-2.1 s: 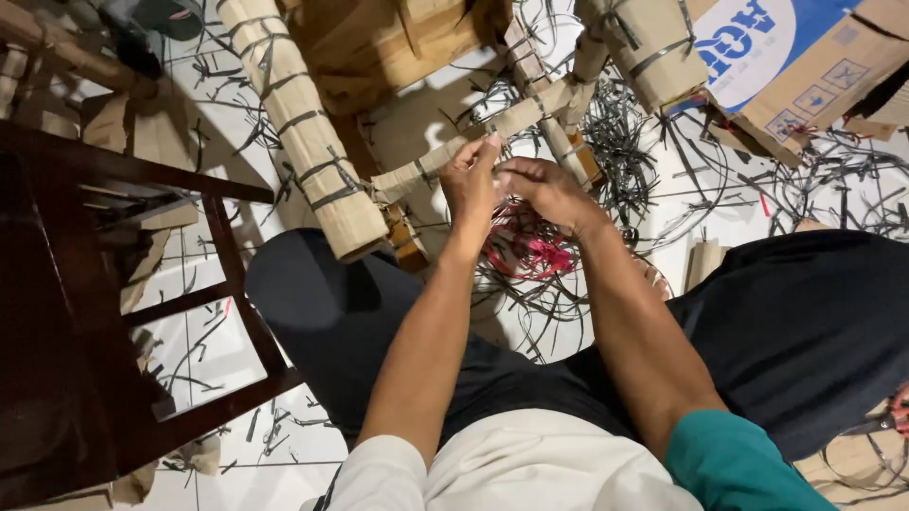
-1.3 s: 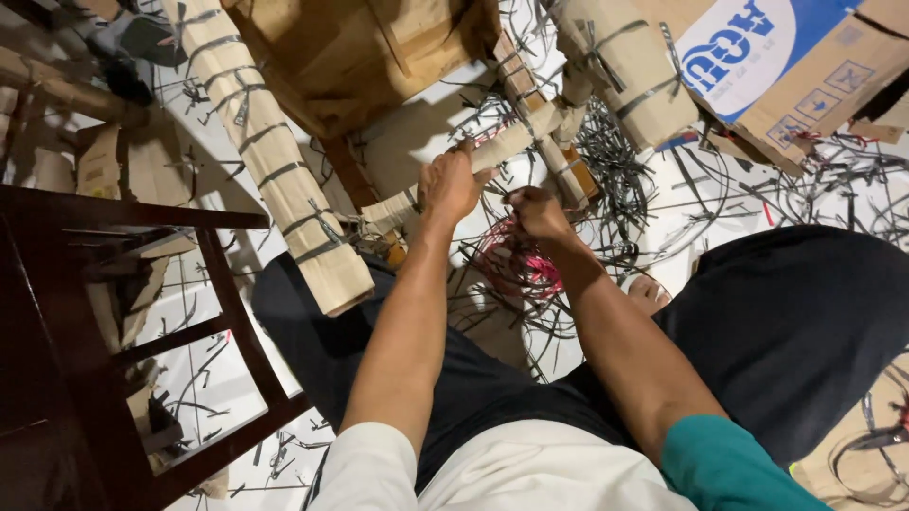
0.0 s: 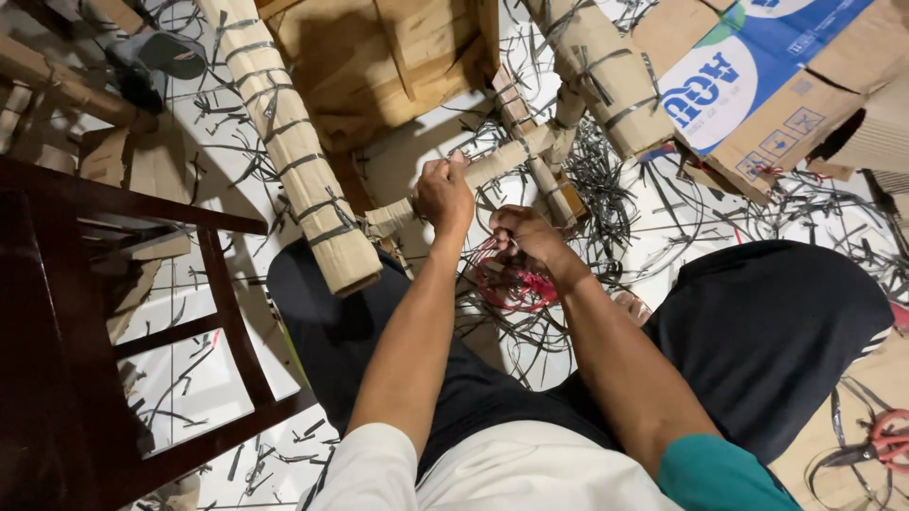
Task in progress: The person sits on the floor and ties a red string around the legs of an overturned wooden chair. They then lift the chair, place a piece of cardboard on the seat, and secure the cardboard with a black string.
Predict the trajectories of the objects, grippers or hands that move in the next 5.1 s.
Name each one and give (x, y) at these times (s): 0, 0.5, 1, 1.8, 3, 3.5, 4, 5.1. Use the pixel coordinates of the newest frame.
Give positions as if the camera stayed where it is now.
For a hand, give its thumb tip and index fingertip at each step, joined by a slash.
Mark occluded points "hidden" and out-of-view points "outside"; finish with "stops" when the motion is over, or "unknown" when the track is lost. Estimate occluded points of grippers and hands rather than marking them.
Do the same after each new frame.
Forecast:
black plastic string: (479, 196) (482, 204) (484, 230) (484, 234) (471, 190) (490, 194) (481, 188) (467, 185)
left hand: (456, 157)/(456, 173) (472, 175)/(472, 172) (455, 178)/(459, 174) (433, 185)/(440, 181) (471, 214)/(470, 203) (488, 207)/(490, 201) (488, 196)/(485, 198) (463, 189)/(461, 187)
right hand: (491, 216)/(490, 226) (494, 222)/(490, 229) (472, 279)/(477, 280) (500, 245)/(499, 236) (483, 186)/(487, 184) (499, 179)/(493, 177) (490, 200)/(477, 187) (491, 185)/(486, 192)

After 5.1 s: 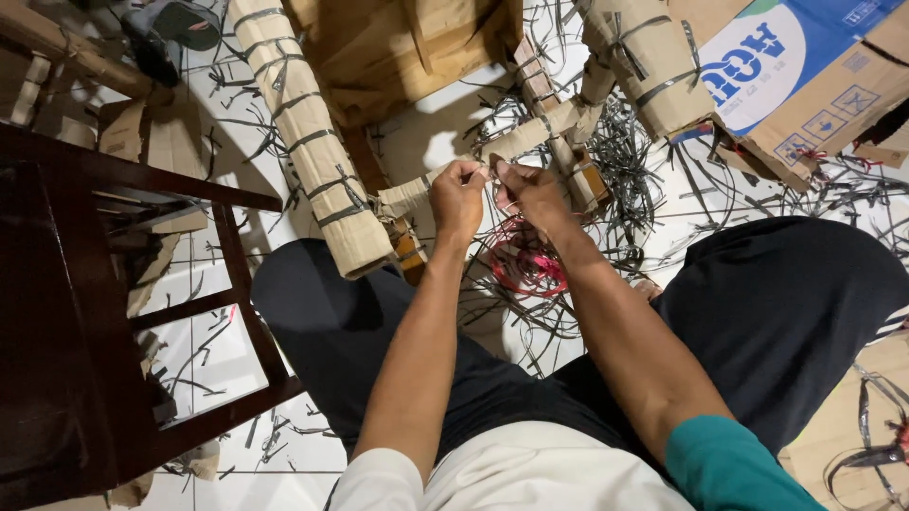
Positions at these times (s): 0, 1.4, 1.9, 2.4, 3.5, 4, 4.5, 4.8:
left hand: (483, 174)/(481, 171) (477, 164)/(484, 170) (487, 166)/(487, 168) (487, 168)/(480, 183) (502, 188)/(512, 177) (496, 176)/(498, 173) (503, 194)/(506, 191) (502, 195)/(504, 201)
right hand: (513, 171)/(507, 178) (499, 174)/(497, 187) (493, 178)/(493, 190) (501, 187)/(496, 186) (511, 207)/(518, 208) (512, 178)/(501, 179) (508, 186)/(504, 188) (513, 165)/(506, 170)

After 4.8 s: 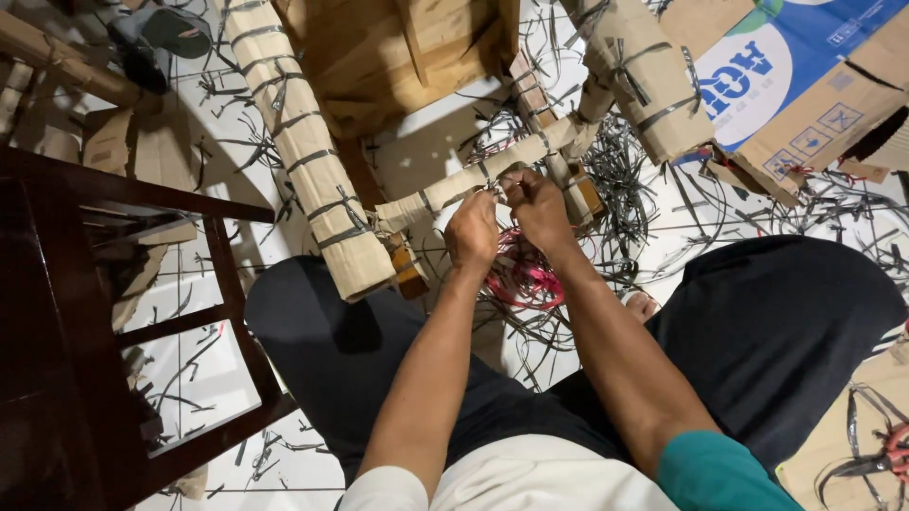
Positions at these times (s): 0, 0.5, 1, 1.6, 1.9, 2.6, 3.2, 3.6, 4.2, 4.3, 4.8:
black plastic string: (493, 185) (488, 185) (487, 184) (487, 186) (490, 183) (484, 181) (485, 187) (489, 200) stops
bundle of red and black strings: (521, 274) (521, 274) (521, 274) (521, 274) (521, 274) (521, 274) (521, 274) (521, 274) (521, 274) (521, 274) (542, 276)
left hand: (492, 211)/(495, 216) (485, 201)/(494, 198) (490, 195)/(477, 200) (491, 202)/(477, 205) (491, 199)/(493, 206) (473, 188)/(483, 186) (487, 211)/(493, 205) (493, 243)/(495, 241) (465, 288)/(462, 286) (461, 285)/(460, 289) (515, 226)/(517, 241)
right hand: (504, 185)/(497, 190) (492, 189)/(491, 192) (497, 194)/(494, 199) (497, 185)/(493, 194) (509, 181)/(501, 192) (496, 189)/(495, 187) (495, 206)/(492, 202) (493, 206)/(493, 219) (534, 218)/(539, 228) (545, 224)/(550, 233) (558, 271)/(564, 280)

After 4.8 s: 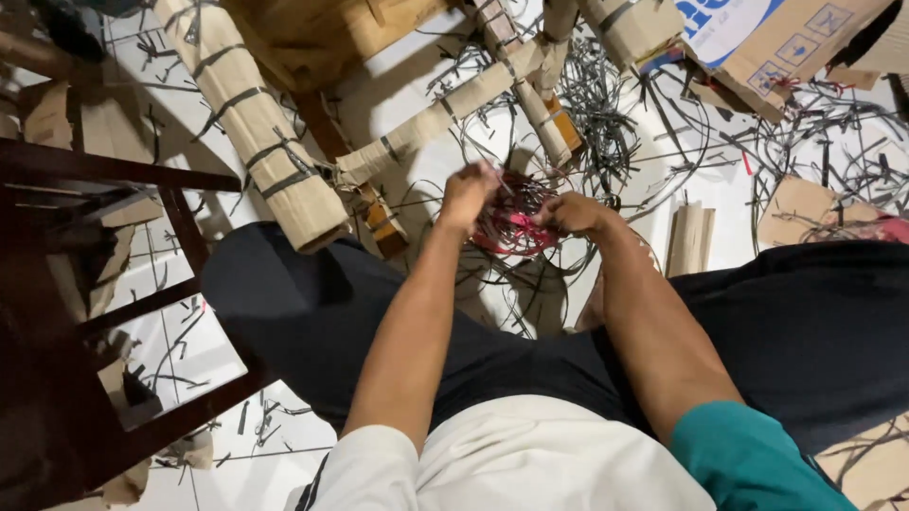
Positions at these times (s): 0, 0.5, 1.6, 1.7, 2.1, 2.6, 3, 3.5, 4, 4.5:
pink utility knife: (525, 221) hidden (513, 235) (510, 235) (484, 176) (477, 176) (480, 179) (509, 153) (487, 158) (483, 161)
bundle of red and black strings: (514, 217) (497, 216) (494, 230) (493, 230) (488, 216) (495, 222) (493, 224) (498, 221) (494, 228) (493, 230)
left hand: (487, 170)/(492, 186) (451, 149)/(452, 153) (446, 156)/(445, 164) (446, 155)/(447, 164) (481, 164)/(477, 178) (482, 174)/(476, 175) (487, 182)/(481, 182) (470, 200)/(465, 206) (479, 199)/(479, 187) (480, 179)/(473, 175)
right hand: (537, 214)/(544, 223) (523, 214)/(521, 204) (521, 232)/(521, 214) (516, 231)/(517, 213) (491, 200)/(492, 173) (526, 207)/(525, 204) (486, 180)/(488, 169) (509, 152)/(511, 153) (496, 139)/(496, 155) (488, 144)/(490, 160)

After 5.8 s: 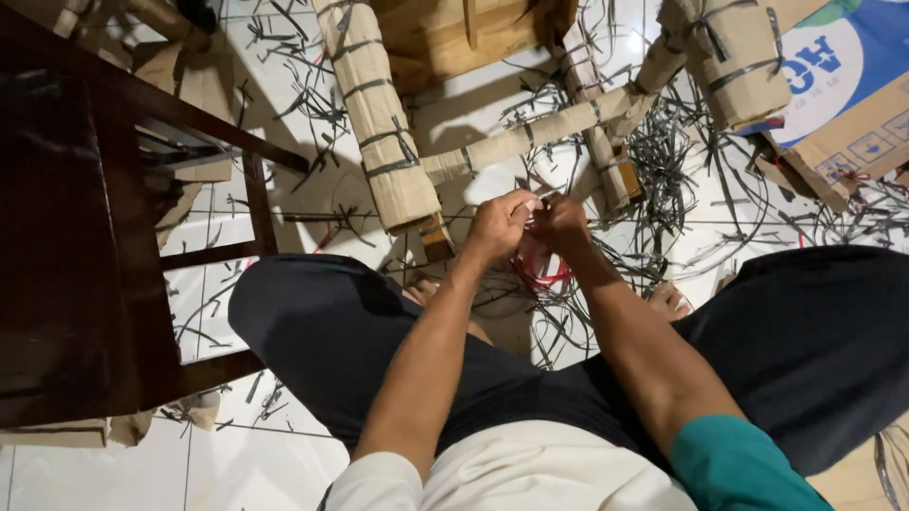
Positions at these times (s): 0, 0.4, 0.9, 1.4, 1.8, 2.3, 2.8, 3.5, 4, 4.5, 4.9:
black plastic string: (531, 170) (531, 138) stops
black plastic string: hidden (512, 205) (494, 190) (511, 169) (515, 152) (516, 160) (514, 166) (504, 165) (507, 163) (509, 171) (503, 171)
pink utility knife: (544, 210) (564, 285) stops
left hand: (525, 208)/(536, 205) (512, 198)/(510, 195) (472, 166)/(479, 172) (492, 179)/(493, 183) (500, 168)/(499, 176) (506, 179)/(508, 178) (505, 174)/(504, 175) (503, 167)/(507, 168) (507, 171)/(511, 170) (511, 174)/(512, 175) (507, 166)/(512, 176)
right hand: (527, 210)/(531, 207) (527, 227)/(534, 226) (515, 203)/(505, 214) (543, 162)/(528, 178) (538, 158)/(527, 175) (533, 160)/(523, 176) (529, 185)/(522, 201) (500, 259)/(511, 270) (531, 255)/(526, 232) (507, 184)/(511, 195) (506, 202)/(507, 212)

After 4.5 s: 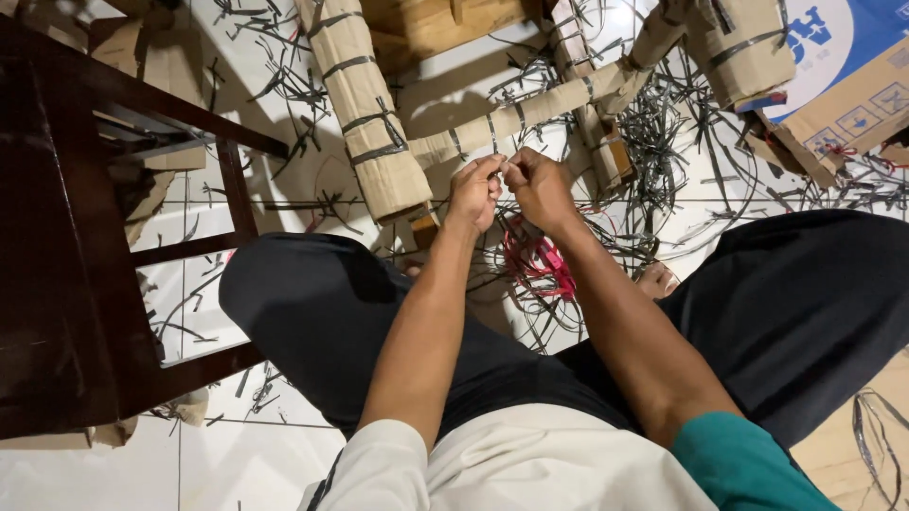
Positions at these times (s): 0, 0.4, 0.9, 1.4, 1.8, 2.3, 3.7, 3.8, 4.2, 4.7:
black plastic string: (498, 153) (492, 153) (496, 151) (488, 145) stops
left hand: (500, 156)/(502, 157) (496, 148)/(502, 158) (500, 151)/(500, 167) (487, 152)/(486, 164) (485, 153)/(477, 166) (487, 164)/(479, 180) (484, 159)/(481, 162) stops
right hand: (497, 167)/(501, 178) (496, 185)/(498, 196) (510, 158)/(512, 165) (509, 151)/(502, 144) (506, 159)/(491, 141) (500, 153)/(491, 148) (504, 153)/(497, 149) (508, 144)/(510, 144) (494, 142)/(503, 149) (513, 119)/(509, 133)

